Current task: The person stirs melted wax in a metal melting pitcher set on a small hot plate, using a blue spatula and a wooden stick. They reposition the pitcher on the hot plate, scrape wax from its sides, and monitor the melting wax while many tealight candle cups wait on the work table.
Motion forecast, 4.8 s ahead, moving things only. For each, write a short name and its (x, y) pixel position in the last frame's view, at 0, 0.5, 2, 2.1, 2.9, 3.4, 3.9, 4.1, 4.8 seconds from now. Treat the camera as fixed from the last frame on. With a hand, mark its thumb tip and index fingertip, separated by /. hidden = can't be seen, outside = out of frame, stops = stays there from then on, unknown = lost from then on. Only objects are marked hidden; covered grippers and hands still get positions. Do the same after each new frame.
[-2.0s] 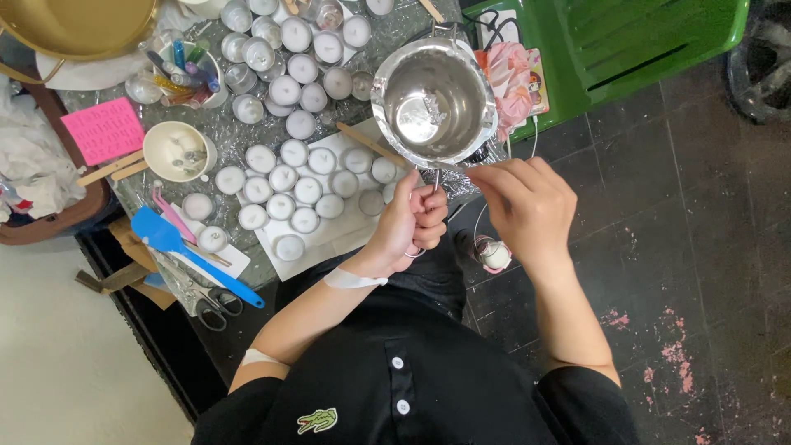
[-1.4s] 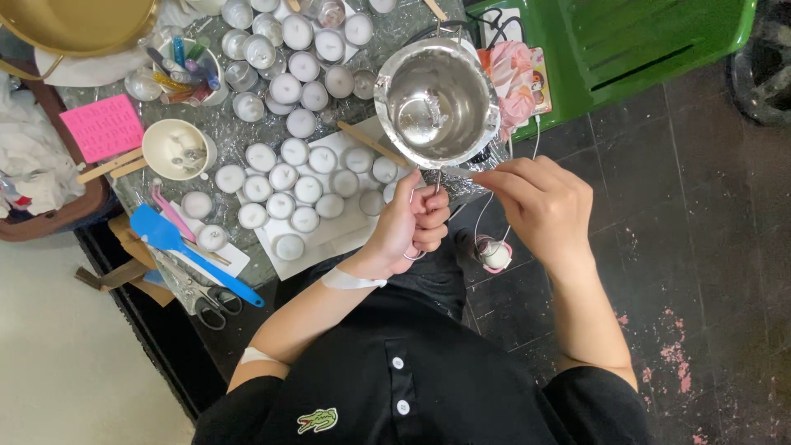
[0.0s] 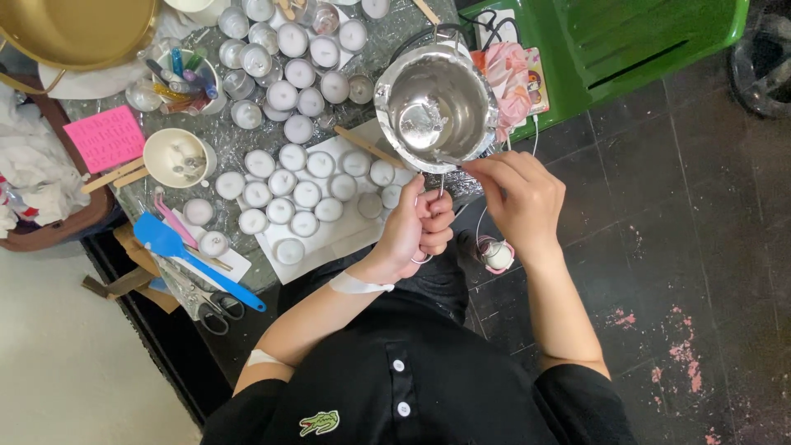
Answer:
steel melting pitcher: (436, 109) (440, 109) (451, 120) (450, 119) (439, 115) stops
thin metal spatula: (450, 162) (451, 170) (469, 55) (490, 55) (502, 122) (500, 127) (494, 128) stops
left hand: (422, 174)/(430, 212) (423, 174)/(430, 213) (421, 177)/(427, 218) (419, 175)/(425, 217) (408, 175)/(416, 215) (403, 173)/(412, 217) (400, 171)/(407, 216) stops
right hand: (476, 169)/(473, 163) (476, 180)/(471, 175) (486, 56)/(492, 50) (509, 53)/(512, 47) (529, 127)/(527, 121) (527, 135)/(521, 130) (521, 140)/(518, 132) (518, 143)/(517, 135) (511, 146)/(512, 141)

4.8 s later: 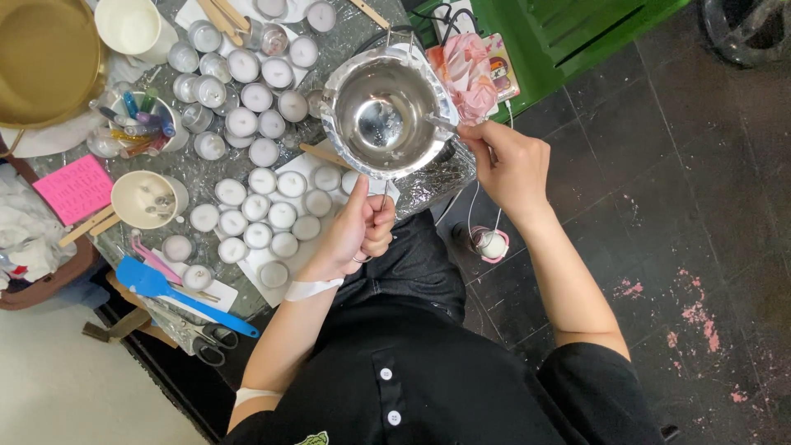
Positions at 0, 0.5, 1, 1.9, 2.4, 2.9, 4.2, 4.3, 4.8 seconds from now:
thin metal spatula: (444, 124) (441, 119) (442, 119) (440, 126) (428, 124) (435, 103) (437, 64) stops
right hand: (465, 137)/(464, 132) (469, 129)/(469, 123) (469, 132)/(465, 128) (461, 137)/(461, 133) (438, 128)/(456, 132) (451, 112)/(458, 102) (458, 63)/(457, 62) stops

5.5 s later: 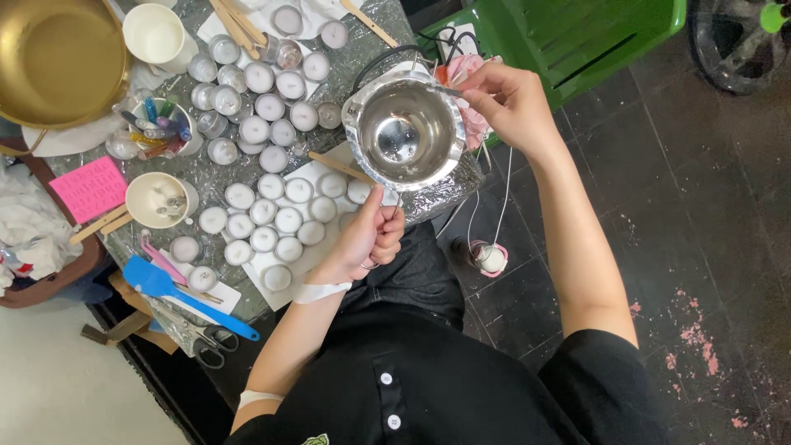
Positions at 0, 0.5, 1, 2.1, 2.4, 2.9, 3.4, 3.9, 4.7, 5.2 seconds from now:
steel melting pitcher: (405, 132) (312, 143) (236, 197) (158, 234) (135, 238) (187, 173) (210, 165) (263, 155) (283, 160) (285, 161)
thin metal spatula: (450, 91) (419, 109) (315, 234) (240, 261) (225, 264) (258, 226) (277, 219) (319, 211) (332, 213) (334, 214)
white tissue: hidden hidden hidden hidden hidden (463, 52) (528, 72) (515, 166) (450, 88) (442, 72)
left hand: (377, 186)/(383, 228) (294, 211)/(308, 258) (273, 261)/(313, 271) (255, 307)/(256, 312) (240, 311)/(245, 317) (263, 278)/(264, 284) (276, 267)/(275, 275) (310, 261)/(309, 267) (321, 264)/(319, 272) (323, 263)/(320, 269)
right hand: (466, 93)/(465, 90) (445, 127)/(442, 121) (325, 247)/(325, 230) (354, 243)/(353, 238) (470, 177)/(472, 173) (468, 73)/(471, 54) (593, 39)/(615, 21) (557, 161)/(571, 135) (456, 112)/(458, 84) (438, 117)/(439, 97)

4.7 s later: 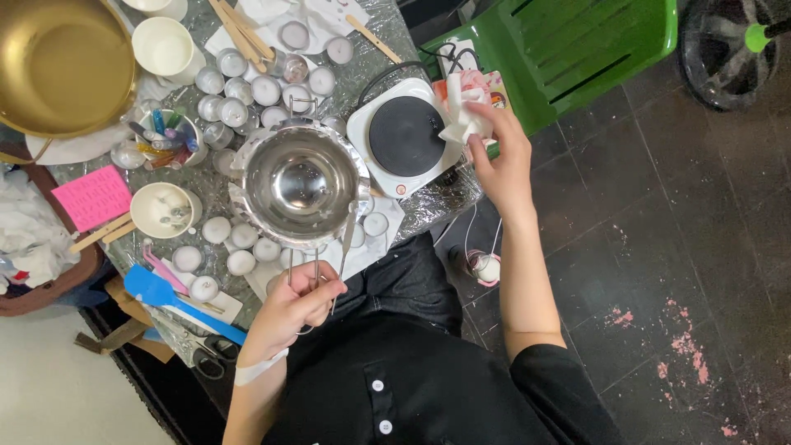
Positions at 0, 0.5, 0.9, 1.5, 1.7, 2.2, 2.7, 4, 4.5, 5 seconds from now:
steel melting pitcher: (300, 184) (302, 185) (304, 186) (309, 185) (305, 187) (303, 187) (296, 187) (337, 178) (325, 182) (329, 182)
thin metal spatula: (347, 235) (349, 236) (351, 239) (352, 241) (349, 239) (348, 240) (343, 239) (376, 238) (368, 236) (369, 239)
white tissue: (461, 116) (453, 101) (444, 63) (428, 125) (425, 128) (415, 110) (482, 87) (413, 106) (453, 85) (402, 89)
left hand: (337, 285)/(334, 293) (339, 284)/(335, 290) (340, 286)/(336, 292) (339, 286)/(339, 291) (337, 287)/(336, 293) (337, 287)/(335, 293) (332, 286)/(330, 291) (361, 283)/(357, 286) (354, 286)/(350, 291) (354, 286)/(351, 291)
right hand: (467, 138)/(469, 112) (448, 141)/(449, 124) (456, 81)/(457, 70) (453, 136)/(460, 124) (437, 153)/(447, 130) (432, 124)/(440, 117) (502, 103)/(518, 93) (437, 123)/(434, 111) (473, 105)/(477, 94) (425, 95)/(425, 90)

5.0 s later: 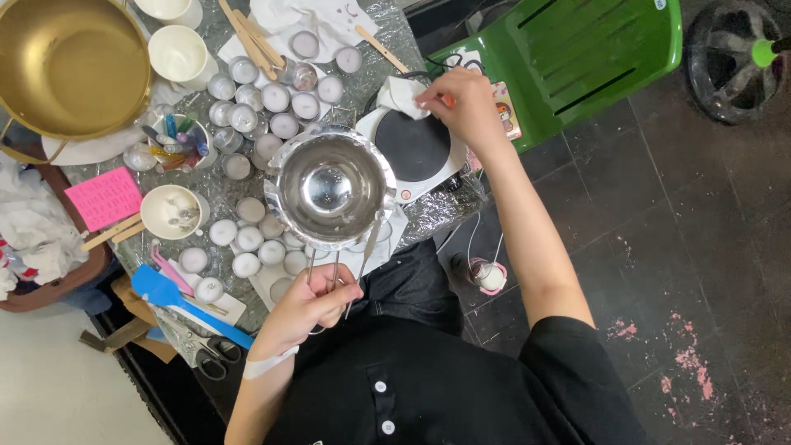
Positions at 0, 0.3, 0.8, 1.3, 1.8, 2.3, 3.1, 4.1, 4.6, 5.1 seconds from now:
steel melting pitcher: (331, 188) (320, 189) (321, 190) (317, 189) (309, 191) (294, 201) (288, 212) (25, 381) outside (133, 216)
thin metal spatula: (371, 244) (362, 242) (363, 242) (360, 241) (353, 241) (341, 252) (340, 263) (126, 386) (57, 410) (224, 257)
white tissue: (403, 96) (454, 103) (406, 79) (411, 115) (533, 92) (524, 163) (435, 184) (38, 325) outside outside
left hand: (356, 290)/(352, 296) (347, 288)/(344, 295) (349, 291)/(345, 297) (347, 289)/(344, 295) (341, 290)/(339, 295) (334, 298)/(333, 306) (336, 307)/(334, 309) (157, 418)/(163, 422) (103, 435)/(111, 439) (257, 298)/(254, 299)
right hand: (426, 103)/(426, 97) (482, 119)/(482, 109) (428, 84)/(425, 83) (427, 126)/(425, 119) (549, 105)/(554, 101) (532, 169)/(526, 161) (461, 200)/(453, 174) (100, 297)/(70, 284) outside (234, 287)/(231, 285)

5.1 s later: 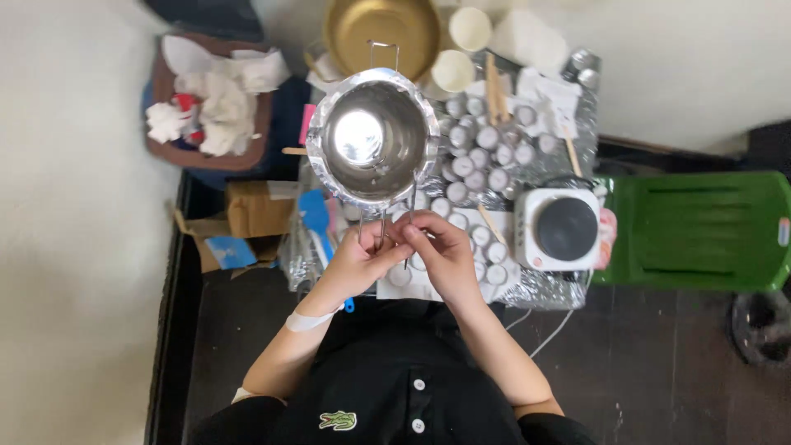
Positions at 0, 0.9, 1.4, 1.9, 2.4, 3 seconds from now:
steel melting pitcher: (373, 137) (553, 217) (567, 215) stops
thin metal spatula: (412, 205) (586, 247) (611, 256) (617, 241) (601, 247) (610, 248)
left hand: (409, 250)/(404, 249) (514, 252)/(516, 294) (525, 246)/(518, 279) stops
right hand: (408, 231)/(405, 228) (601, 266)/(608, 264) (630, 272)/(638, 270) (640, 254)/(645, 252) (624, 264)/(627, 259) (629, 264)/(632, 260)

